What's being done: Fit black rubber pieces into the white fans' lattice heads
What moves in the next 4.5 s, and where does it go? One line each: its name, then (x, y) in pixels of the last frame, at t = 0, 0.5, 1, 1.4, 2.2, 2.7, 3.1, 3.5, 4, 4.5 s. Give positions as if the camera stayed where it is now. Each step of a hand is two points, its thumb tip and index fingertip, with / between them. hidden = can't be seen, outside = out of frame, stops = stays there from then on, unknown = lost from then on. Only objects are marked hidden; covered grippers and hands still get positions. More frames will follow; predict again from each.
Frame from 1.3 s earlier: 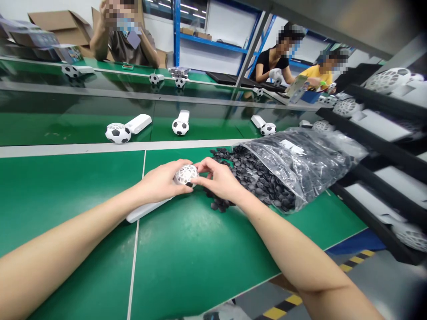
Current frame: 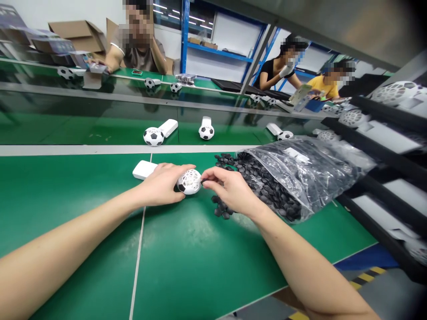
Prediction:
black rubber piece: (181, 188) (181, 187) (180, 188) (179, 187) (180, 188) (180, 188) (179, 188) (180, 188) (178, 190) (193, 193)
black rubber piece: (202, 181) (199, 184) (194, 188) (195, 187) (198, 186) (198, 187) (193, 189) (193, 189) (191, 193) (206, 188)
left hand: (182, 192)/(195, 168) (198, 195)/(196, 168) (199, 195)/(196, 173) (198, 195)/(197, 175) (195, 197)/(195, 171) (194, 198)/(195, 170) (199, 196)/(195, 171) (198, 196)/(195, 172) (196, 200)/(198, 176) (179, 188)/(195, 173)
right hand: (206, 183)/(199, 180) (202, 184)/(201, 184) (195, 191)/(199, 189) (191, 192)/(198, 181) (203, 186)/(198, 186) (201, 188)/(198, 188) (198, 190)/(198, 192) (197, 190)/(199, 191) (205, 176)/(206, 173) (227, 177)/(227, 176)

